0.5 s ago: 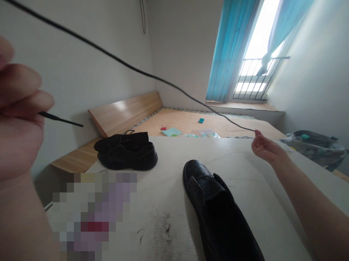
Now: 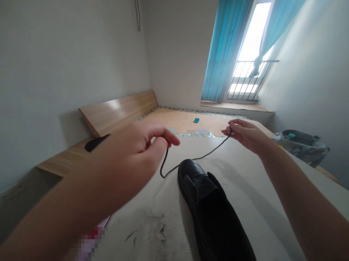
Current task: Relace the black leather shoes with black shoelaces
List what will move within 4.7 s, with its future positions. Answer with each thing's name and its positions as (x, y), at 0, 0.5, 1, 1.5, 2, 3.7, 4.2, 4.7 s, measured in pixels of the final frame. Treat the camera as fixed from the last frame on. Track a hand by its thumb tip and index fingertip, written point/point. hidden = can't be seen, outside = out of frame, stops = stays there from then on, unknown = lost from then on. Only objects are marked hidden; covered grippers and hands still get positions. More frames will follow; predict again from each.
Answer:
black shoelace: (183, 164) (170, 167) (161, 178) (160, 178) (163, 173) (158, 128) (201, 160) (175, 168)
left hand: (163, 139)/(173, 145) (211, 184)/(212, 183) (209, 180)/(208, 184) (209, 176)/(208, 180) (210, 167)/(208, 170) unknown
right hand: (228, 125)/(228, 126) (216, 170)/(217, 173) (214, 178)/(215, 184) (211, 177)/(212, 176) (212, 173)/(207, 176) (204, 137)/(202, 161) (189, 139)/(186, 155) (179, 147)/(178, 148)

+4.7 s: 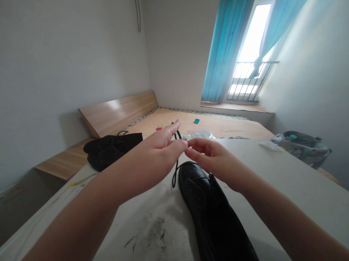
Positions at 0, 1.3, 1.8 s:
black shoelace: (176, 173) (178, 207) (178, 207)
left hand: (183, 137)/(182, 122) (180, 182)/(175, 193) (174, 186)/(177, 197)
right hand: (181, 150)/(179, 151) (203, 181)/(198, 185) (200, 184)/(198, 185)

